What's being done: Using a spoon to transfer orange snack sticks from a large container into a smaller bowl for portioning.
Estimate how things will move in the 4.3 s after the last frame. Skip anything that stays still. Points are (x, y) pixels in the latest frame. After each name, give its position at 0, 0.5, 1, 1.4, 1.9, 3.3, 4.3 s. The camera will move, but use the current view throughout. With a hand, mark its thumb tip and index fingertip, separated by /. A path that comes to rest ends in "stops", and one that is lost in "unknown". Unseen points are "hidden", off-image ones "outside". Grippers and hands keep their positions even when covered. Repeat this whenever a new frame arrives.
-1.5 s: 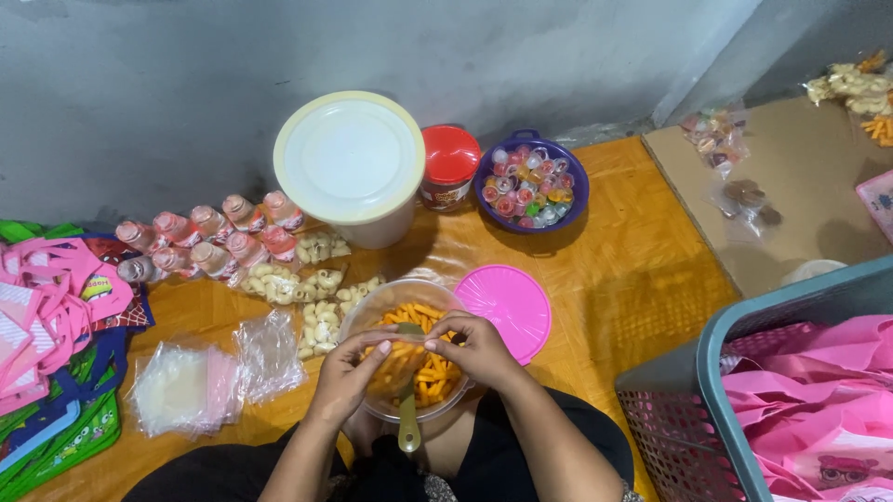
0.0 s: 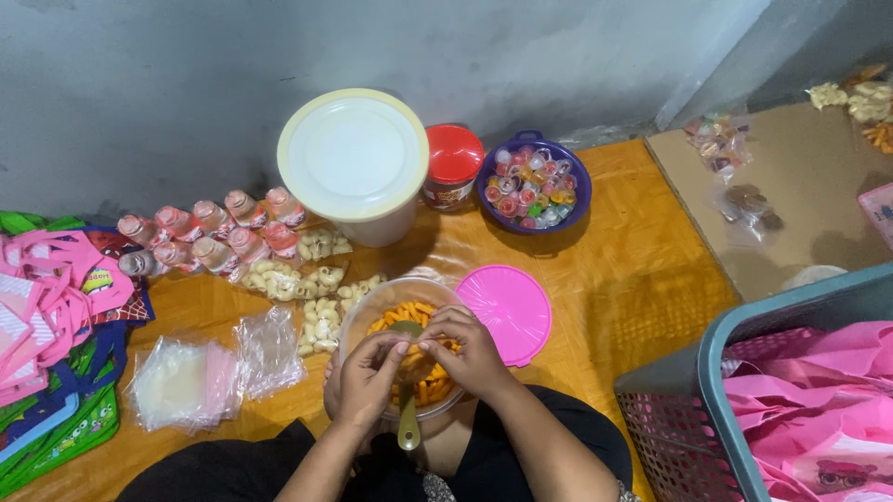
small clear bag of orange snack sticks: (414, 363) (417, 367) (404, 365) (398, 377) (263, 251) (245, 277) (245, 277)
empty clear plastic bag: (172, 382) (172, 382) (172, 382) (172, 382) (172, 382) (175, 348) (136, 391)
left hand: (405, 345)/(409, 340) (412, 346)/(416, 341) (393, 346)/(405, 341) (389, 364)/(402, 356) (237, 271)/(236, 273) (197, 349)/(185, 360) (171, 386)/(189, 377)
right hand: (421, 343)/(420, 339) (417, 348)/(417, 343) (429, 345)/(440, 338) (440, 359)/(468, 352) (463, 302)/(462, 289) (444, 368)/(441, 356) (570, 484)/(543, 452)

